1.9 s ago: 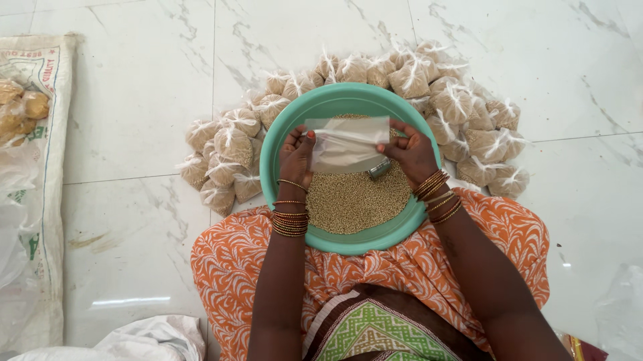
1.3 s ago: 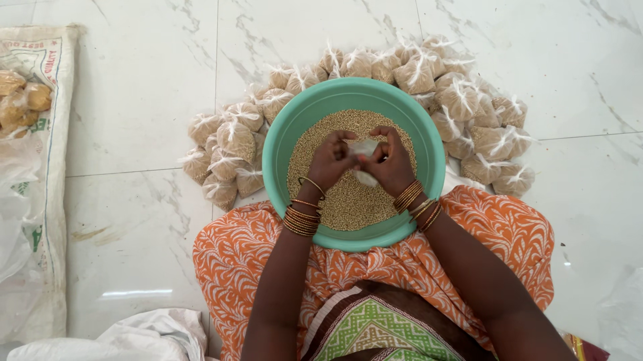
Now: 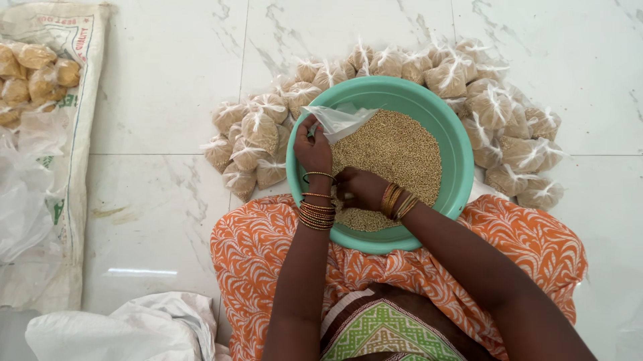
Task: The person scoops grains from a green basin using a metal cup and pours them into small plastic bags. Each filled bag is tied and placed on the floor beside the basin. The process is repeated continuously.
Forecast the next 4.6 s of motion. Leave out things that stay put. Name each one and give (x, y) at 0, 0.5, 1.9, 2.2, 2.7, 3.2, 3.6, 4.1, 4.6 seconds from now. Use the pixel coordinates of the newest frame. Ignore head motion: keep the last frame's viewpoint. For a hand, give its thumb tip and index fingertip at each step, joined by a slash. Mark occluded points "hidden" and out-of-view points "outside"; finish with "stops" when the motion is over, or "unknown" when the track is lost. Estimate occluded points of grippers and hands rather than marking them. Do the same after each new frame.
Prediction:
small clear plastic bag: (340, 122) (355, 119) (343, 120) (355, 126) (379, 157) (377, 157) (373, 154) (361, 137) (346, 126)
small metal cup: (342, 191) (365, 157) (366, 160) (381, 154) (389, 149) (398, 149) (399, 145) (412, 138) (364, 215)
left hand: (320, 127)/(315, 115) (332, 131)/(333, 123) (332, 132)/(328, 100) (347, 136)/(354, 130) (376, 161)/(382, 138) (371, 166)/(385, 136) (373, 165)/(383, 134) (350, 143)/(355, 115) (336, 134)/(334, 106)
right hand: (345, 207)/(345, 197) (373, 169)/(373, 161) (367, 178)/(363, 145) (374, 169)/(374, 141) (391, 169)/(390, 127) (394, 164)/(397, 130) (393, 159)/(394, 130) (409, 153)/(412, 129) (363, 219)/(362, 207)

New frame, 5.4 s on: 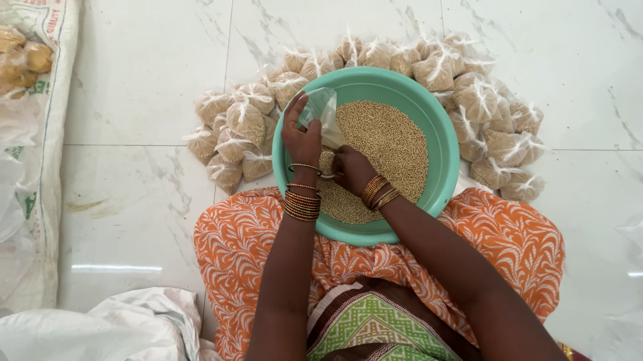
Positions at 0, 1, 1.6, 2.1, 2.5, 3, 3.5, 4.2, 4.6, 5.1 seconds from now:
small clear plastic bag: (323, 116) (325, 117) (325, 116) (326, 117) (326, 118) (327, 116) (332, 116) (353, 125) (356, 138) (357, 138)
small metal cup: (329, 163) (337, 172) (337, 172) (337, 172) (337, 172) (337, 172) (340, 170) (371, 148) (375, 128) (379, 136)
left hand: (315, 122)/(306, 95) (318, 122)/(309, 95) (318, 122)/(311, 96) (318, 123)/(313, 97) (318, 122)/(313, 96) (318, 123)/(314, 96) (318, 120)/(321, 103) (343, 123)/(349, 114) (359, 144)/(362, 120) (358, 152)/(364, 120)
right hand: (334, 177)/(337, 170) (355, 169)/(353, 162) (350, 172)/(332, 163) (350, 177)/(333, 171) (350, 175)/(333, 167) (359, 172)/(352, 171) (344, 185)/(339, 156) (375, 165)/(366, 132) (375, 147)/(386, 111) (371, 151)/(379, 116)

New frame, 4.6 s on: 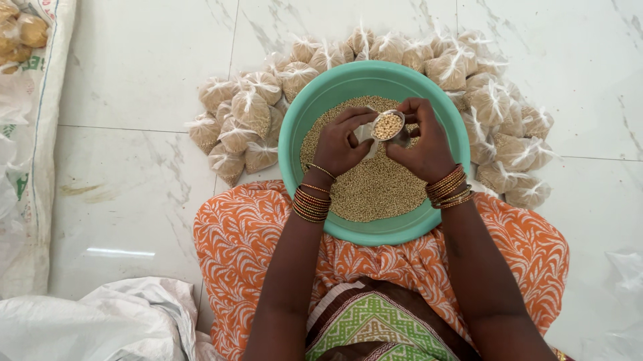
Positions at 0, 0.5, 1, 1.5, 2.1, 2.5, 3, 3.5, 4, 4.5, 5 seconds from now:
small clear plastic bag: (368, 135) (370, 135) (363, 138) (355, 129) (356, 133) (373, 137) (369, 144) (358, 152) (366, 172) (369, 163) (367, 157)
small metal cup: (389, 126) (392, 135) (382, 127) (397, 134) (396, 177) stops
left hand: (370, 142)/(376, 118) (369, 150)/(378, 118) (364, 144)/(371, 113) (339, 126)/(343, 106) (334, 122)/(344, 110) (353, 134)/(357, 122) (355, 138)/(351, 145) (350, 123)/(355, 133) (365, 133)/(371, 148) (362, 126)/(356, 140) (370, 145)/(358, 144)
right hand: (387, 146)/(401, 109) (383, 150)/(394, 114) (379, 143)/(377, 113) (389, 145)/(392, 114) (374, 149)/(376, 138) (398, 120)/(404, 120) (388, 141)/(378, 118) (370, 164)/(368, 164) (371, 142)/(370, 140) (373, 130)/(368, 128) (371, 132)/(369, 128)

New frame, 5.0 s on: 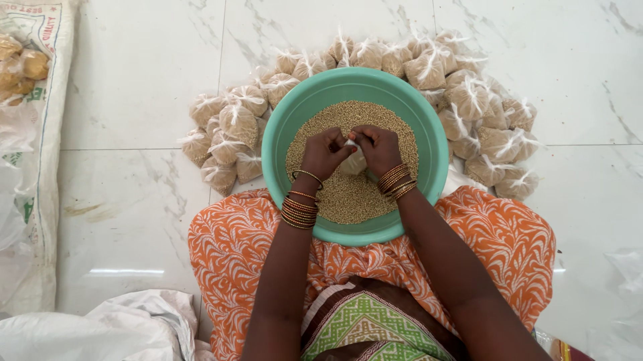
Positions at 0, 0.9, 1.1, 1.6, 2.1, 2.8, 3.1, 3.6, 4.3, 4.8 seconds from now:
small clear plastic bag: (353, 160) (357, 158) (357, 157) (352, 150) (352, 150) (352, 151) (350, 152) (347, 147) (347, 150) (428, 80)
left hand: (355, 148)/(343, 148) (353, 141)/(356, 133) (350, 140)/(355, 135) (356, 142)/(357, 144) (345, 132)/(350, 132) (348, 136)/(349, 134) (349, 136)/(347, 138) (335, 155)/(330, 152) (326, 137)/(324, 136) (327, 139)/(325, 137)
right hand: (355, 136)/(353, 132) (359, 131)/(358, 136) (359, 131)/(356, 126) (361, 138)/(364, 129) (356, 137)/(356, 129) (358, 131)/(365, 137) (354, 134)/(357, 142) (361, 137)/(365, 143) (355, 152)/(355, 149) (442, 83)/(449, 77)

